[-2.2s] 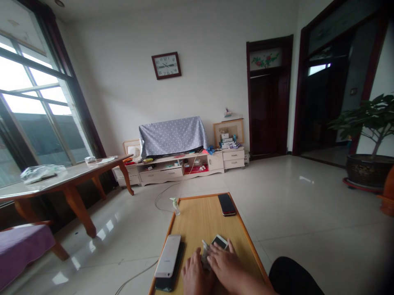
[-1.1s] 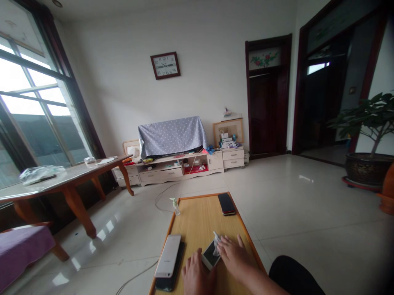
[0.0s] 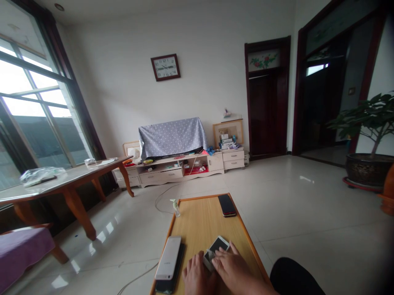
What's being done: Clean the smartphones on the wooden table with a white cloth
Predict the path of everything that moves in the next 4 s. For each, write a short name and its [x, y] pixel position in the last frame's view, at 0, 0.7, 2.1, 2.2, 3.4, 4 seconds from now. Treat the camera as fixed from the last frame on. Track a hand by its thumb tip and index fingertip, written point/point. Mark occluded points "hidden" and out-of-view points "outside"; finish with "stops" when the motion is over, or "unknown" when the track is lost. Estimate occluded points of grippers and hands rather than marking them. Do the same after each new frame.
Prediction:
white cloth: [216, 254] [218, 247] [215, 257] [214, 258] [202, 253] [202, 250]
left hand: [209, 270]/[203, 254] [210, 271]/[203, 253] [211, 268]/[204, 254] [211, 269]/[203, 254] [203, 268]/[197, 247] [206, 269]/[197, 248]
right hand: [215, 259]/[210, 257] [219, 257]/[216, 257] [217, 266]/[214, 260] [215, 267]/[213, 261] [208, 264]/[199, 256] [207, 259]/[199, 253]

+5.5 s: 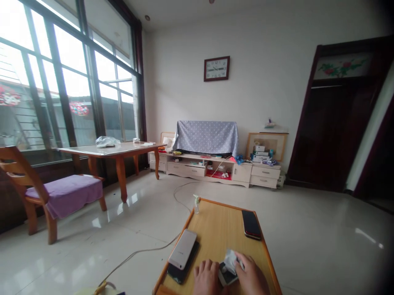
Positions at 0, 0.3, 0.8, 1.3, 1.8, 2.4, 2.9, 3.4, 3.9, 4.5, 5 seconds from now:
white cloth: [231, 261] [226, 255] [230, 244] [227, 233] [226, 226] [234, 221] [242, 213] stops
white smartphone with black screen: [228, 272] [220, 271] [222, 256] [224, 242] [226, 230] [233, 223] [241, 218] stops
right hand: [236, 259]/[232, 253] [227, 261]/[225, 261] [229, 254]/[227, 260] [227, 245]/[224, 246] [226, 239]/[222, 238] [233, 243]/[233, 230] [236, 254]/[236, 236] [242, 248]/[240, 234] [244, 246]/[240, 235] [248, 238]/[243, 230] [252, 231]/[248, 224]

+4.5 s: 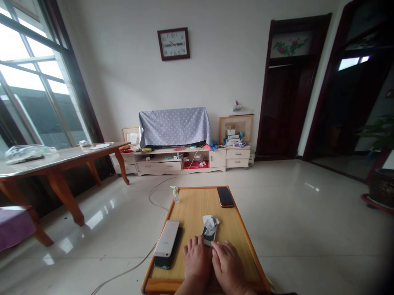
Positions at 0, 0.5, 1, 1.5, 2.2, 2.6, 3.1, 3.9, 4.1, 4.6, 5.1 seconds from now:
white smartphone with black screen: [209, 234] [209, 234] [209, 234] [209, 227] [206, 224] [207, 221] [208, 213] [208, 220] [208, 221] [210, 218] [211, 218]
left hand: [208, 247]/[203, 240] [213, 239]/[207, 233] [213, 237]/[202, 226] [203, 234]/[201, 224] [200, 231]/[200, 220] [203, 228]/[200, 216] [202, 216]/[203, 218] [204, 227]/[204, 219] [205, 228]/[205, 220] [202, 227]/[203, 220] [200, 228]/[202, 219]
right hand: [217, 253]/[211, 244] [222, 241]/[216, 233] [220, 235]/[218, 229] [218, 225]/[217, 221] [212, 212]/[213, 215] [214, 212]/[213, 213] [207, 218]/[202, 214] [216, 216]/[212, 215] [212, 217]/[210, 218] [206, 222]/[203, 219] [202, 226]/[199, 219]

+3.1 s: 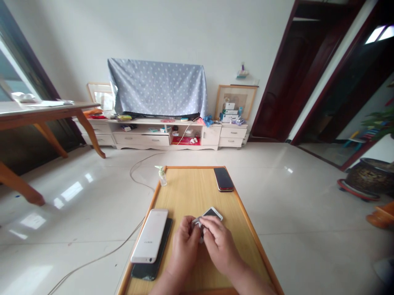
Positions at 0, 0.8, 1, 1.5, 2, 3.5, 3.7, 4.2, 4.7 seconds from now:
white cloth: [198, 225] [211, 215] [208, 219] [202, 227] hidden [206, 215] [193, 226] [197, 227] hidden
white smartphone with black screen: [209, 219] [207, 225] [206, 226] [210, 222] [211, 222] [203, 228] [209, 223] [210, 221] [214, 223]
left hand: [200, 225]/[200, 225] [201, 237]/[200, 223] [202, 239]/[202, 225] [198, 237]/[199, 224] [195, 238]/[198, 223] [196, 242]/[193, 219] [192, 240]/[193, 220] [194, 239]/[195, 221] [199, 242]/[200, 226]
right hand: [208, 229]/[200, 220] [220, 219]/[213, 218] [214, 221]/[209, 222] [205, 233]/[199, 224] [199, 238]/[193, 224] [207, 224]/[205, 213] [197, 237]/[192, 225] [201, 236]/[194, 224] [208, 240]/[201, 225]

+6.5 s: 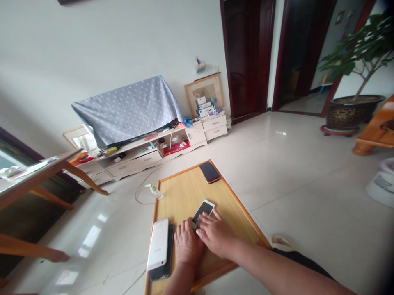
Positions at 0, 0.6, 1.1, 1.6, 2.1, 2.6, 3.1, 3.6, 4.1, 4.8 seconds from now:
right hand: [199, 230]/[195, 222] [202, 219]/[200, 214] [202, 220]/[200, 214] [202, 217]/[200, 213] [203, 218]/[200, 211] [201, 218]/[199, 214] [201, 215]/[198, 213] [203, 215]/[200, 209] [203, 215]/[199, 210] [201, 221]/[196, 215]

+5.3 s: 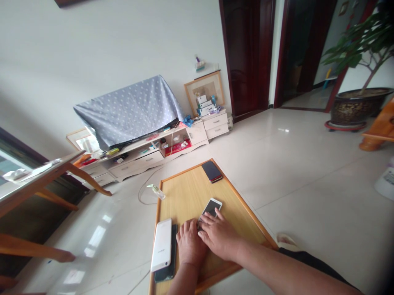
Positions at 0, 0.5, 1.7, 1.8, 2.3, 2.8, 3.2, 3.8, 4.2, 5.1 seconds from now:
white cloth: hidden hidden [212, 212] [212, 212] [211, 214] [212, 214] [213, 214] [216, 211] [220, 207] [219, 204]
left hand: [200, 232]/[199, 222] [202, 232]/[199, 222] [207, 230]/[199, 222] [203, 232]/[199, 221] [209, 230]/[199, 221] [201, 234]/[200, 219] [207, 230]/[200, 220] stops
right hand: [201, 228]/[198, 220] [204, 228]/[199, 220] [211, 219]/[208, 213] [207, 229]/[204, 222] [211, 215]/[209, 213] [205, 233]/[202, 223] [211, 221]/[207, 222] [214, 219]/[211, 217] [218, 212]/[216, 213] [218, 207]/[217, 207]

